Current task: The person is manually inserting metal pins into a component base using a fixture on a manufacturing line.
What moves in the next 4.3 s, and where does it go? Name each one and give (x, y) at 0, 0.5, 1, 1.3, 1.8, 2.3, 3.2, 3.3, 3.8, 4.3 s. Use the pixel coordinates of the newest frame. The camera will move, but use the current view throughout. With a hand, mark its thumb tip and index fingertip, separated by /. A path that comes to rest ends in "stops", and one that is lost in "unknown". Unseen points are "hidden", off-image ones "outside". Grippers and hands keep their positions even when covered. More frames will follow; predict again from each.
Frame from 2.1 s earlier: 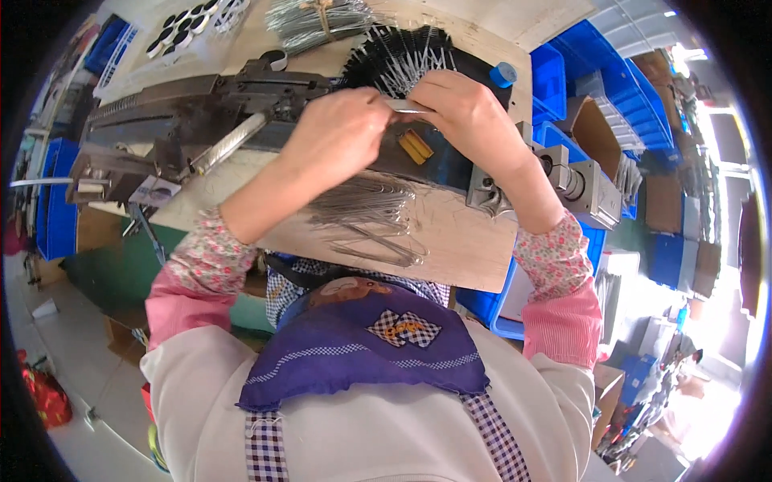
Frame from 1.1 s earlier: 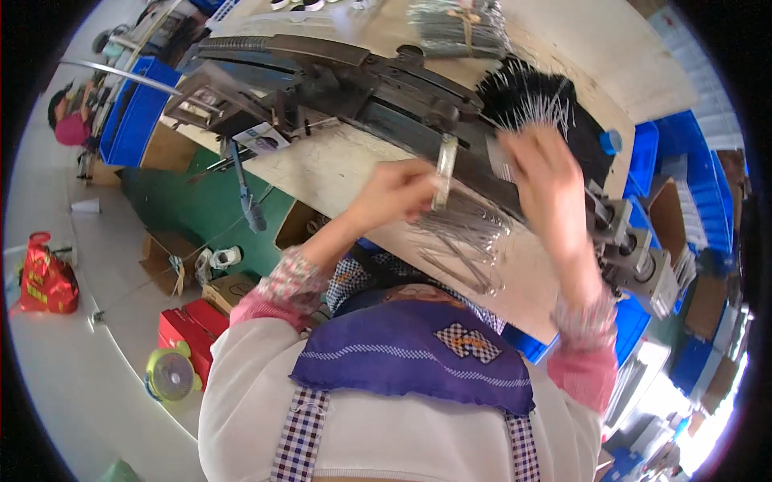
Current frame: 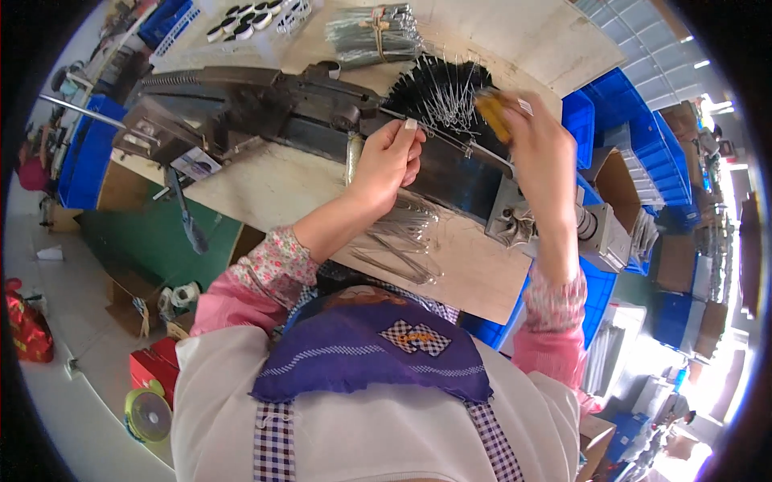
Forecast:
yellow bristle holder: (492, 116) (422, 126) (404, 115) (401, 119) (404, 113) (394, 113) (417, 173) stops
small flat metal plate: (516, 105) (445, 96) (389, 136) (413, 116) (414, 92) (469, 156) (534, 259) (552, 256) (502, 201) (441, 147)
silver clamp lever: (353, 157) (353, 157) (353, 157) (353, 157) (353, 157) (353, 157) (353, 157) (353, 157) (353, 157) (357, 123)
blue-handled lever: (194, 235) (194, 235) (194, 235) (194, 235) (194, 235) (194, 235) (147, 240) (145, 241) (193, 237) (193, 237)
U-shaped brush wire: hidden hidden hidden hidden hidden hidden (482, 249) (487, 238) (421, 206) (345, 102)
left hand: (417, 124)/(424, 141) (406, 128)/(426, 148) (353, 105)/(417, 113) (351, 115)/(412, 117) (351, 106)/(403, 119) (353, 91)/(401, 110) (157, 240)/(124, 229) (155, 235)/(123, 229) (397, 246)/(395, 246) (369, 156)/(366, 165)
right hand: (510, 114)/(507, 97) (433, 116)/(424, 112) (431, 155)/(406, 128) (435, 124)/(427, 114) (437, 117)/(433, 101) (423, 145)/(415, 112) (511, 245)/(517, 240) (528, 241)/(531, 235) (453, 209)/(446, 192) (457, 151)/(444, 131)

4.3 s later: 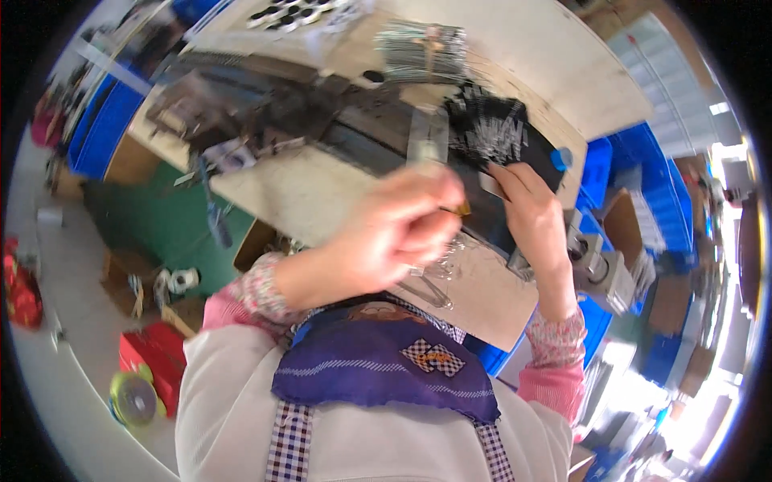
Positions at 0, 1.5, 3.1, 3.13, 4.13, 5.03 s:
yellow bristle holder: (463, 206) (463, 206) (455, 152) (453, 150) (458, 155) (456, 147)
small flat metal plate: (491, 184) (454, 151) hidden hidden (464, 150) hidden
silver clamp lever: (427, 151) (412, 190) (418, 199) stops
U-shaped brush wire: (428, 130) (470, 148) (488, 177) stops
left hand: (445, 190)/(440, 199) (429, 199)/(429, 191) (462, 160)/(468, 179) (463, 160)/(469, 178) (413, 132)/(469, 150) (414, 125)/(456, 148)
right hand: (504, 191)/(497, 170) (451, 152)/(450, 142) (476, 160)/(468, 147) (479, 160)/(471, 147) (485, 160)/(479, 148) (479, 183)/(479, 143)

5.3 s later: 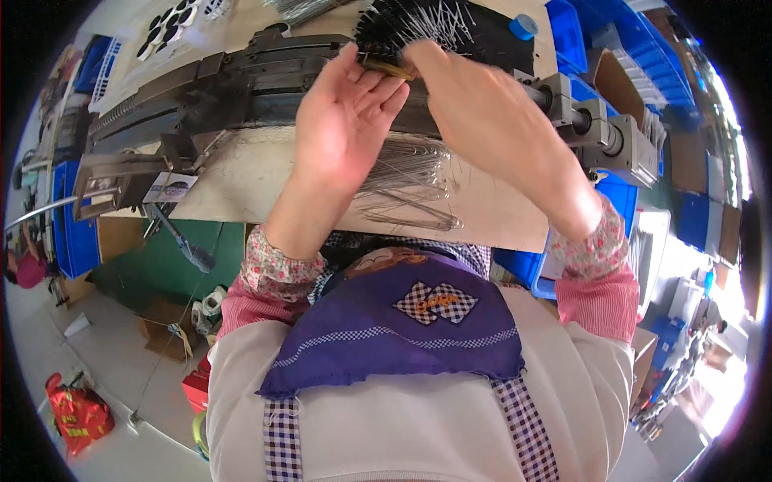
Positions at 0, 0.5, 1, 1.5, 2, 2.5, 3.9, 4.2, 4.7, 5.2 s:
yellow bristle holder: (386, 64) (438, 88) (438, 88) (438, 88) hidden hidden hidden (440, 88) (522, 114) (386, 56)
small flat metal plate: hidden (455, 180) (484, 149) (533, 97) (424, 88) (456, 67) (399, 120) (456, 111) (558, 109) (509, 83)
silver clamp lever: (344, 134) (344, 134) (344, 134) (344, 134) (250, 92) (344, 122) stops
blue-handled lever: (195, 255) (195, 255) (179, 240) (189, 262) stops
U-shaped brush wire: (391, 70) (391, 70) (391, 70) (391, 70) (408, 44) hidden hidden hidden hidden hidden
U-shaped brush wire: hidden (431, 159) (491, 167) (398, 126) (157, 89) (455, 74) (382, 55) stops
left hand: (352, 55)/(381, 59) (362, 200)/(375, 162) (208, 231)/(168, 238) (355, 167)/(359, 166) (208, 121)/(222, 116) (456, 90)/(449, 99) (308, 139)/(311, 150) (205, 151)/(224, 150) (469, 84)/(471, 115) (397, 62)/(413, 78)
right hand: (438, 100)/(438, 84) (445, 185)/(447, 178) (527, 149)/(527, 150) (507, 93)/(498, 74) (451, 88)/(444, 75) (461, 72)/(466, 63) (411, 96)/(392, 83) (447, 79)/(449, 73) (525, 93)/(538, 91) (415, 52)/(397, 43)

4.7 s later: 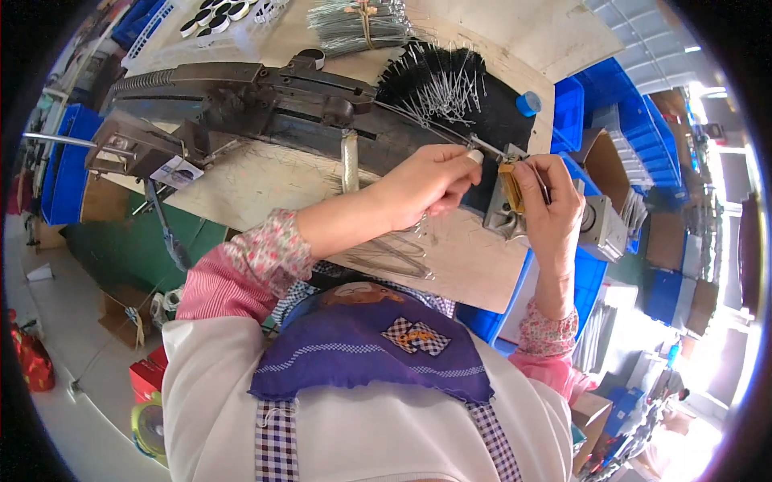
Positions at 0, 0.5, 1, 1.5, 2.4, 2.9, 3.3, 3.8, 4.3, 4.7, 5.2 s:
yellow bristle holder: (510, 187) (408, 113) (416, 114) (405, 113) (406, 112) (405, 106) (436, 156) (381, 210) stops
small flat metal plate: (542, 187) (504, 159) (464, 133) (424, 111) (414, 101) (418, 196) (418, 249) (480, 235) (478, 212) (434, 139) (425, 130)
silver clamp lever: (350, 161) (350, 161) (350, 161) (350, 161) (350, 161) (350, 161) (350, 161) (350, 161) (350, 161) (360, 135) (351, 162)
blue-handled lever: (177, 251) (177, 251) (177, 251) (177, 251) (177, 251) (177, 251) (177, 251) (135, 253) (176, 251) stops
U-shaped brush wire: hidden hidden hidden hidden hidden hidden hidden (434, 226) (431, 216) (342, 106) (471, 165)
left hand: (470, 154)/(466, 181) (415, 120)/(424, 137) (389, 98)/(444, 116) (352, 109)/(414, 112) (340, 97)/(410, 104) (354, 88)/(397, 119) (412, 142)/(427, 145) (149, 244)/(117, 240) (391, 241)/(397, 225) (369, 149)/(383, 176) (445, 179)/(442, 184)
right hand: (517, 169)/(528, 169) (432, 115)/(419, 103) (441, 106)/(426, 90) (445, 120)/(437, 108) (438, 105)/(431, 94) (436, 134)/(426, 101) (431, 246)/(431, 237) (463, 237)/(469, 219) (466, 206)/(456, 184) (461, 146)/(452, 129) (486, 83)/(490, 85)

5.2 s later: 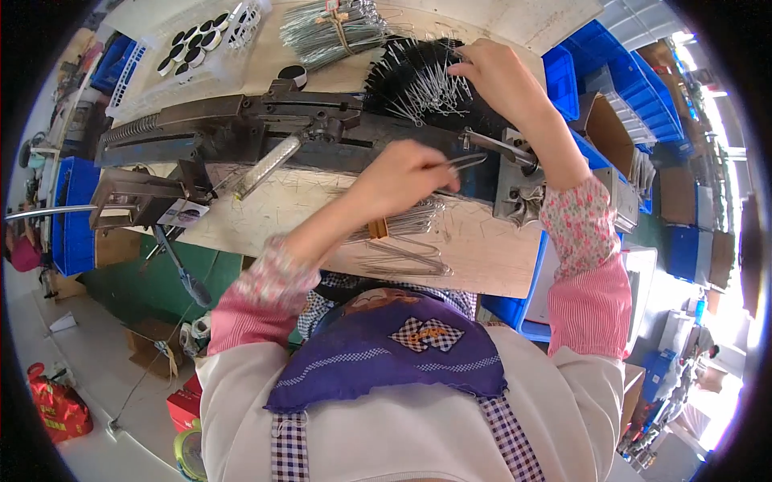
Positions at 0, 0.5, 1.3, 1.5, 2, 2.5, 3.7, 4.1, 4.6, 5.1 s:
yellow bristle holder: (378, 227) (378, 227) (371, 222) (393, 225) (521, 165) (416, 122) (386, 115) (390, 116) (381, 117) (400, 132)
small flat metal plate: (412, 132) (400, 124) (382, 223) (418, 207) (552, 152) (431, 87) (396, 109) (399, 97) (396, 110) (433, 188)
U-shaped brush wire: (463, 161) (381, 118) (411, 129) stops
left hand: (441, 178)/(439, 182) (343, 158)/(354, 145) (217, 190)/(237, 196) (214, 188)/(232, 189) (424, 130)/(431, 155) (394, 119)/(414, 139) (334, 110)/(403, 108) (334, 106)/(406, 107) (326, 116)/(394, 110) (369, 119)/(398, 124)
right hand: (465, 71)/(469, 72) (399, 126)/(394, 111) (388, 219)/(396, 207) (406, 209)/(412, 203) (524, 143)/(527, 132) (425, 111)/(411, 97) (428, 114)/(417, 108) (427, 112)/(414, 102) (428, 133)/(414, 95) (440, 200)/(439, 187)

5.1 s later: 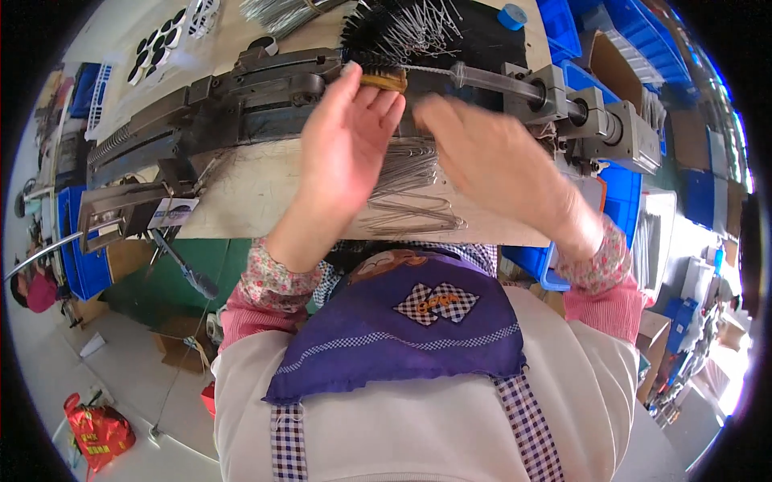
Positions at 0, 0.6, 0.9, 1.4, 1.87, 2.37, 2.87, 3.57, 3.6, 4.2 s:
yellow bristle holder: (382, 78) (417, 127) (417, 127) (417, 127) (417, 127) (417, 127) (417, 127) (462, 108) (464, 107) (510, 92)
small flat metal plate: (433, 135) (471, 199) (499, 164) (465, 134) (416, 98) (467, 66) (359, 60) (404, 155) (412, 158) (550, 90)
silver clamp lever: (327, 147) (327, 147) (327, 147) (327, 147) (239, 126) (320, 145) stops
blue-handled lever: (200, 283) (176, 263) (177, 269) (196, 285) stops
U-shaped brush wire: (404, 66) (404, 66) (404, 66) (404, 66) (380, 75) hidden hidden hidden hidden hidden
U-shaped brush wire: hidden (425, 199) (460, 173) (363, 153) (135, 151) (445, 84) (340, 62) (384, 69) stops
left hand: (345, 70)/(381, 70) (196, 257)/(154, 261) (197, 264)/(162, 273) (365, 202)/(369, 201) (187, 161)/(182, 139) (433, 98)/(436, 111) (328, 155)/(344, 150) (240, 168)/(262, 178) (225, 171)/(250, 177) (452, 95)/(457, 118)
right hand: (443, 147)/(439, 133) (461, 207)/(462, 197) (486, 172)/(489, 166) (509, 87)/(499, 79) (442, 95)/(435, 84) (470, 76)/(468, 64) (353, 72)/(348, 55) (417, 135)/(389, 127) (422, 132)/(400, 124) (515, 89)/(525, 83)

